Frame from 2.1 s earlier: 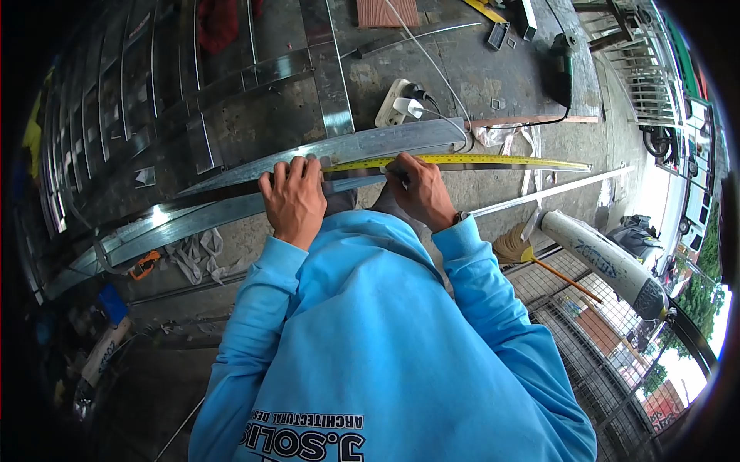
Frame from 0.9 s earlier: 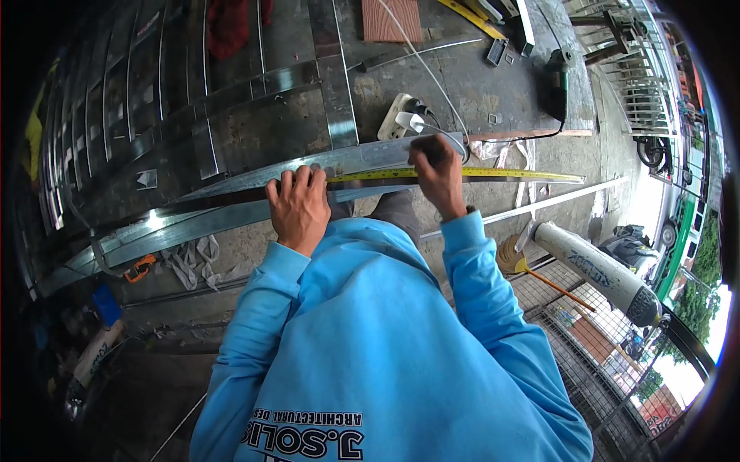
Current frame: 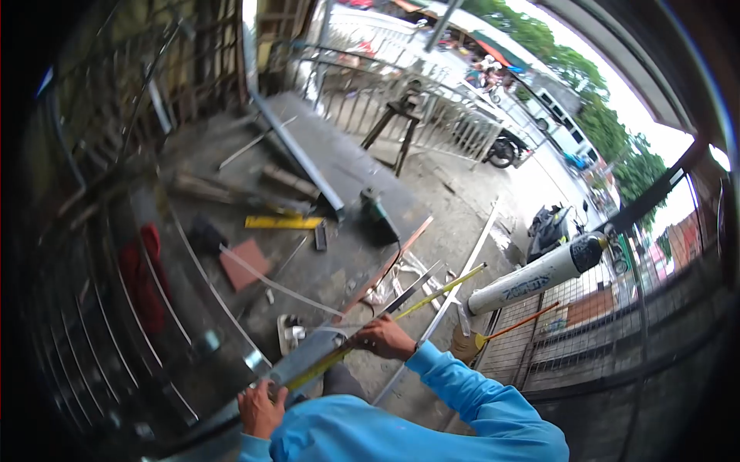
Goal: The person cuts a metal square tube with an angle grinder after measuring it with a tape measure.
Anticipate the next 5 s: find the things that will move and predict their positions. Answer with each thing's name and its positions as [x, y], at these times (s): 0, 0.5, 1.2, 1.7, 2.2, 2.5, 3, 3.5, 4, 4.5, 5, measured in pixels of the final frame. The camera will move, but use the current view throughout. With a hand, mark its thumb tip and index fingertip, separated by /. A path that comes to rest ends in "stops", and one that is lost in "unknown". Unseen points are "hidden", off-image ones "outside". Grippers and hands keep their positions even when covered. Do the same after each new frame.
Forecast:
long stainless steel square tube: [298, 387] [339, 357] hidden hidden [420, 283] [378, 319] [338, 334] [338, 334] [338, 334] [338, 334] [281, 379]
yellow tape measure: [283, 387] [320, 364] [325, 304] [329, 267] stops
teal angle grinder: [377, 216] [377, 216] [377, 216] [365, 215] [448, 205] [491, 244] [472, 262] [465, 257] [456, 264] [451, 281] [457, 321]
left hand: [286, 390]/[272, 386] [313, 373]/[303, 354] [351, 258]/[332, 255] [356, 261]/[342, 248] [375, 305]/[361, 295] [399, 310]/[390, 302] [475, 322]/[456, 294] [488, 295]/[476, 283] [467, 306]/[442, 291] [466, 322]/[440, 304] [283, 383]/[258, 369]
right hand: [355, 349]/[352, 344] [349, 344]/[350, 342] [378, 236]/[384, 222] [367, 232]/[375, 222] [466, 225]/[468, 210] [486, 264]/[496, 250] [469, 279]/[467, 259] [472, 243]/[455, 241] [475, 245]/[456, 248] [470, 264]/[444, 268] [485, 304]/[455, 306]

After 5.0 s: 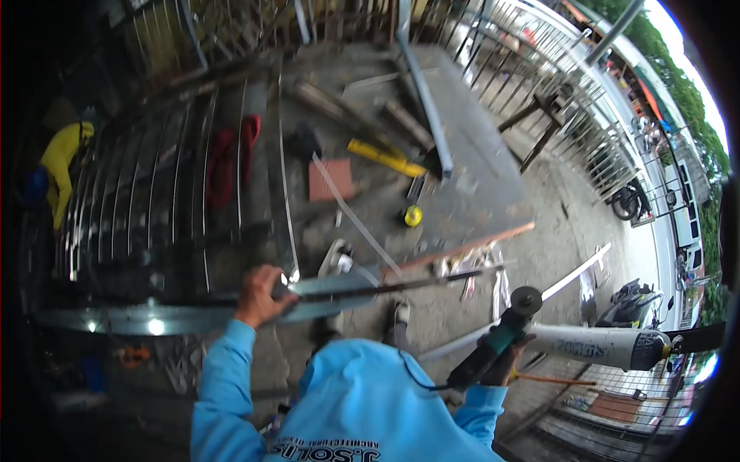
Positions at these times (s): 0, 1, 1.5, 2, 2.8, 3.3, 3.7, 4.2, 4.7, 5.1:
long stainless steel square tube: [306, 298] [306, 297] [330, 296] [345, 293] [357, 294] stops
teal angle grinder: [497, 338] [477, 365] [489, 361] [487, 350] [438, 331] [435, 326] stops
left hand: [297, 299]/[283, 274] [290, 306]/[278, 294] [329, 303]/[316, 291] [352, 299]/[345, 286] [355, 299]/[351, 283] stops
right hand: [534, 337]/[505, 321] [511, 358]/[485, 342] [518, 355]/[493, 341] [518, 341]/[492, 336] [448, 311]/[446, 304] [443, 305]/[443, 298] stops

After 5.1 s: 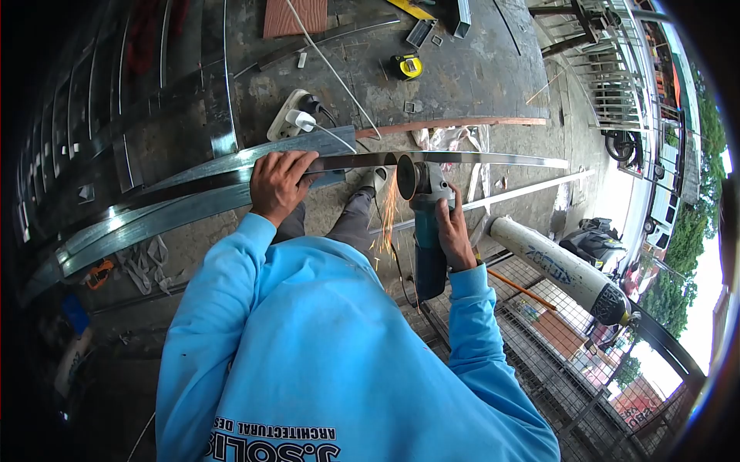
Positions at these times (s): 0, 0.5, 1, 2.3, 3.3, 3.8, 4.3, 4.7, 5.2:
teal angle grinder: [427, 225] [428, 218] [428, 217] [430, 210] [428, 208] [429, 203] [429, 212] [430, 239] [426, 237]
right hand: [441, 198]/[441, 185] [443, 190]/[444, 177] [442, 190]/[444, 175] [443, 181]/[447, 167] [442, 178]/[445, 165] [441, 175]/[444, 161] [441, 183]/[442, 171] [446, 211]/[444, 199] [443, 211]/[442, 195]

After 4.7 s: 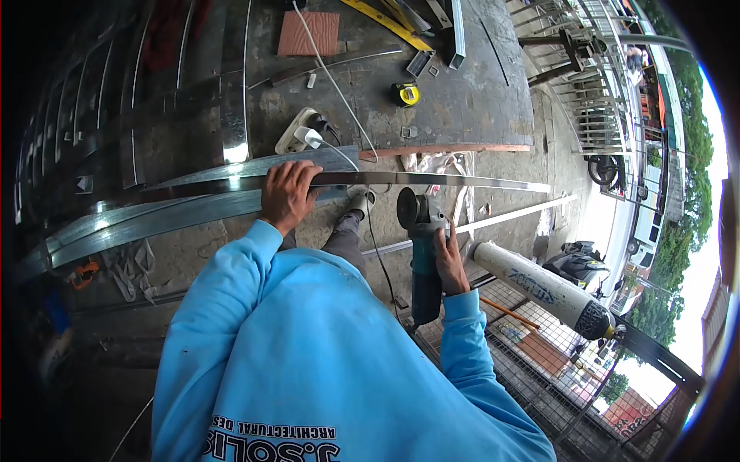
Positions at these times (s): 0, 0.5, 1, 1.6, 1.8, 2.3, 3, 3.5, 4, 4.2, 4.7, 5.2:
teal angle grinder: [423, 253] [420, 251] [418, 243] [418, 238] [416, 242] [414, 243] [414, 245] [416, 254] [424, 255] [423, 251] [422, 246] [422, 241]
right hand: [439, 227]/[436, 217] [436, 226]/[435, 213] [434, 219]/[436, 204] [435, 215]/[434, 202] [432, 218]/[434, 205] [429, 220]/[431, 207] [428, 222]/[430, 208] [429, 232]/[430, 217] [442, 234]/[439, 219] [440, 230]/[439, 214] [437, 223]/[436, 207] [436, 219]/[435, 204]

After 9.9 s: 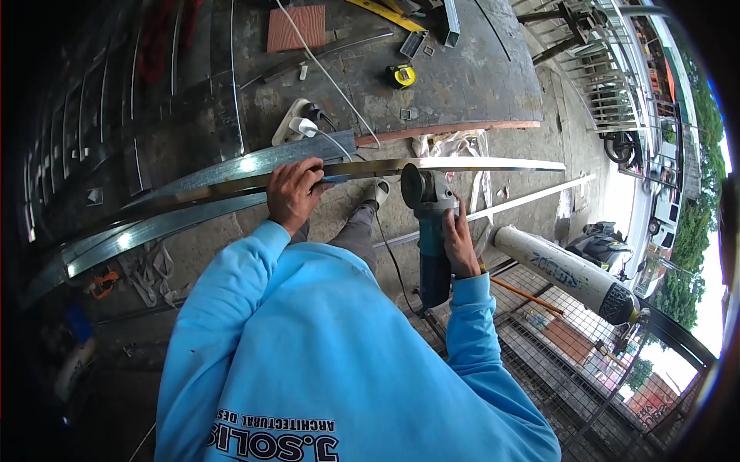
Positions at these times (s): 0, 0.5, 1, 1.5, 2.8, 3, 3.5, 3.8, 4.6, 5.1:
teal angle grinder: [431, 233] [431, 232] [430, 231] [427, 228] [428, 215] [428, 216] [429, 215] [427, 206] [426, 229] [441, 253]
right hand: [447, 208]/[447, 194] [446, 207]/[444, 192] [445, 206]/[443, 190] [439, 203]/[439, 191] [440, 188]/[444, 174] [441, 189]/[444, 175] [441, 188]/[443, 176] [440, 178]/[442, 167] [438, 205]/[440, 191] [462, 230]/[456, 214]

